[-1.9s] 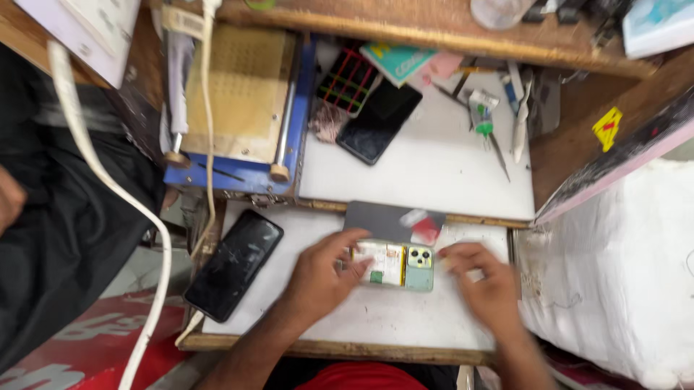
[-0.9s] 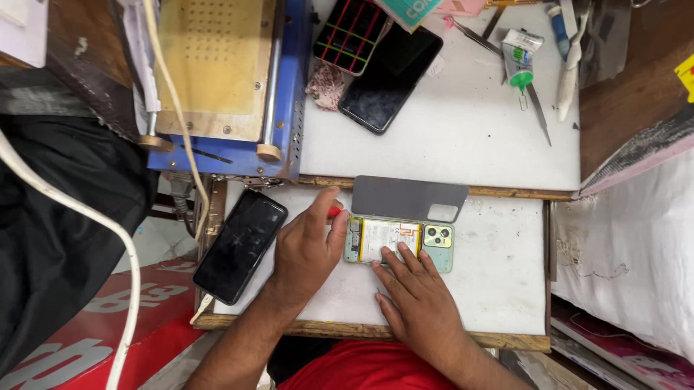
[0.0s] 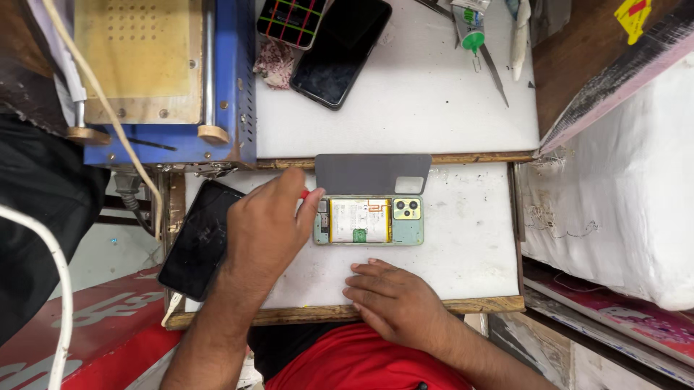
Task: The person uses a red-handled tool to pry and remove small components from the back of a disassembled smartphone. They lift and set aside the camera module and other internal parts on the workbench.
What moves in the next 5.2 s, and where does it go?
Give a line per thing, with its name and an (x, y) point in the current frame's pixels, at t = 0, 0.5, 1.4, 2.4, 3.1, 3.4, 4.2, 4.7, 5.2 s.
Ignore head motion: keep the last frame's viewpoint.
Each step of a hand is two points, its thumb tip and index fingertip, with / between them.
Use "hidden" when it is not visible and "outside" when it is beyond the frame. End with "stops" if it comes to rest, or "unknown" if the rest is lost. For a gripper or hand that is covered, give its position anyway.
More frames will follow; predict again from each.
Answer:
red-handled screwdriver: (306, 194) hidden hidden (314, 198) (317, 201) (319, 200) (327, 211) (303, 211) (277, 211)
opened green smartphone with exposed battery: (369, 221) (369, 221) (372, 233) (373, 236) (372, 239) (373, 239) (369, 243) (368, 243) (372, 235)
left hand: (317, 194)/(296, 189) (328, 194)/(329, 176) (333, 200)/(317, 179) (327, 207)/(307, 187) (331, 206)/(310, 192) (325, 209)/(315, 190) (328, 213)/(328, 193) (327, 211)/(337, 188) (293, 211)/(274, 186)
right hand: (361, 308)/(349, 292) (369, 261)/(361, 236) (359, 255)/(354, 239) (347, 209)/(352, 201) (372, 200)/(383, 198) (340, 212)/(346, 207) (351, 206)/(358, 203) (358, 267)/(350, 254) (349, 219)/(343, 213)

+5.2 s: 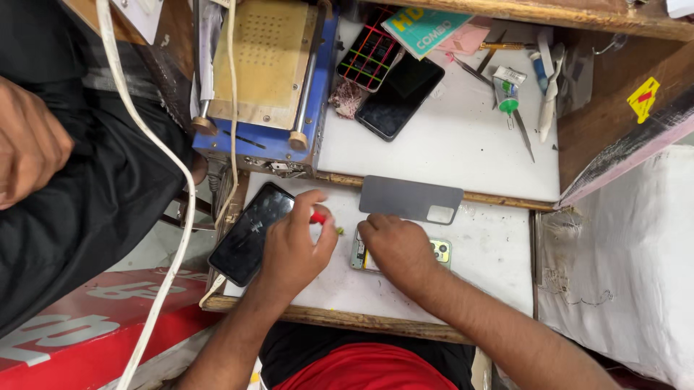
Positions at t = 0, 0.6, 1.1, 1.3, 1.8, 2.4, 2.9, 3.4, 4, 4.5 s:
red-handled screwdriver: (319, 218) (342, 250) (355, 201) (358, 203) (351, 207) (332, 241) (335, 244) hidden hidden hidden
gray phone back cover: (410, 200) (410, 200) (410, 201) (410, 215) stops
left hand: (331, 220)/(321, 196) (337, 255)/(341, 238) (364, 204)/(354, 202) (369, 208)/(357, 215) (362, 211)/(355, 206) (346, 250)/(331, 218) (352, 250)/(340, 226) (353, 258)/(363, 250) (361, 246)/(349, 240) (358, 250)/(357, 230)
right hand: (374, 241)/(370, 234) (373, 238)/(374, 229) (447, 213)/(448, 212) (448, 218)/(448, 217) (432, 220)/(425, 210) (429, 248)/(420, 233) (377, 307)/(366, 291) (377, 300)/(366, 287) (363, 294)/(358, 272) (364, 289)/(358, 271)

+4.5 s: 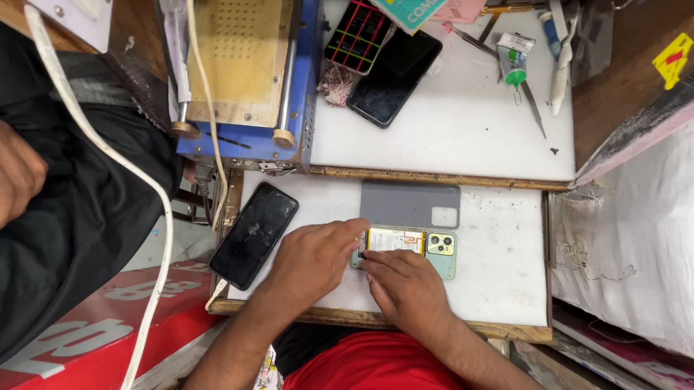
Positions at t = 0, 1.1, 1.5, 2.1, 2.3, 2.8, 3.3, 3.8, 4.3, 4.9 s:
red-handled screwdriver: hidden hidden hidden hidden (352, 227) (323, 238) (335, 246) (343, 240) (348, 233) (339, 243)
left hand: (360, 243)/(358, 224) (369, 244)/(364, 229) (367, 231)/(358, 209) (362, 238)/(367, 223) (366, 234)/(357, 216) (339, 239)/(323, 222) (353, 249)/(337, 231) (353, 244)/(348, 227) (364, 242)/(353, 220) (353, 247)/(340, 225)
right hand: (371, 280)/(364, 263) (377, 274)/(366, 258) (380, 268)/(370, 254) (377, 254)/(371, 244) (377, 253)/(373, 242) (366, 251)/(363, 241) (372, 243)/(369, 241) (391, 273)/(379, 260) (384, 280)/(373, 267) (385, 279)/(374, 266)

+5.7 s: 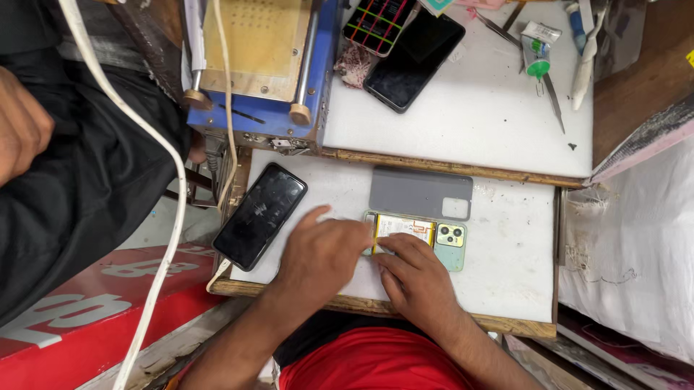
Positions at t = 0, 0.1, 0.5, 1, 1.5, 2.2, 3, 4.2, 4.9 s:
red-handled screwdriver: hidden hidden hidden hidden hidden (328, 239) (353, 244) hidden hidden
left hand: (368, 238)/(365, 226) (362, 239)/(364, 223) (368, 243)/(372, 229) (365, 236)/(371, 227) (365, 237)/(369, 228) (346, 241)/(329, 225) (369, 248)/(356, 228) (369, 252)/(380, 234) (377, 247)/(376, 230)
right hand: (385, 269)/(377, 256) (385, 269)/(376, 255) (388, 258)/(382, 244) (382, 250)/(382, 240) (383, 245)/(381, 237) (373, 245)/(374, 240) (429, 195)/(428, 187) (393, 266)/(387, 252) (395, 262)/(391, 250)

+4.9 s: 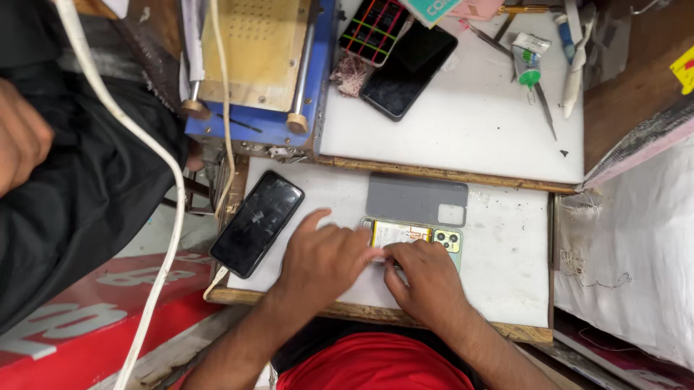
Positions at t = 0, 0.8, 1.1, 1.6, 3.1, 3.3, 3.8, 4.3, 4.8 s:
red-handled screwdriver: hidden (349, 245) (328, 220) (363, 241) (391, 241) (381, 253) (386, 248) (395, 251) (396, 249)
left hand: (372, 255)/(371, 238) (361, 250)/(351, 228) (350, 222)/(328, 208) (381, 238)/(361, 237) (383, 244)/(393, 248) (390, 253)/(396, 256) (386, 251)/(389, 251) (388, 254)/(393, 260) (392, 252)/(392, 252)
right hand: (390, 270)/(386, 258) (377, 262)/(377, 248) (396, 218)/(397, 209) (397, 236)/(391, 241) (417, 252)/(418, 249) (425, 247)/(426, 244) (415, 255)/(416, 252) (418, 245)/(419, 242) (414, 243)/(416, 241)

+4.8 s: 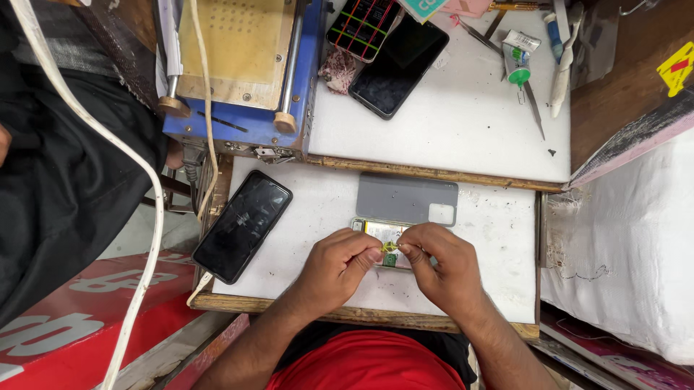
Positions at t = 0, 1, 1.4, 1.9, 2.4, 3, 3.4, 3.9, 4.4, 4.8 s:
red-handled screwdriver: (384, 249) (386, 250) (388, 244) (384, 249) (387, 249) (380, 233) (386, 266) (392, 262) (368, 253) (395, 264)
left hand: (380, 252)/(380, 253) (385, 257)/(385, 249) (382, 248)/(386, 239) (378, 257)/(376, 256) (380, 256)/(382, 253) (383, 238)/(376, 232) (394, 271)/(399, 259) (392, 269)/(401, 251) (385, 255)/(387, 242) (390, 270)/(400, 271)
right hand: (402, 243)/(404, 240) (398, 256)/(402, 254) (392, 254)/(394, 252) (398, 250)/(401, 247) (397, 263)/(404, 260) (389, 275)/(387, 270) (412, 268)/(417, 263) (416, 274)/(422, 270) (428, 270)/(429, 267) (495, 238)/(487, 243)

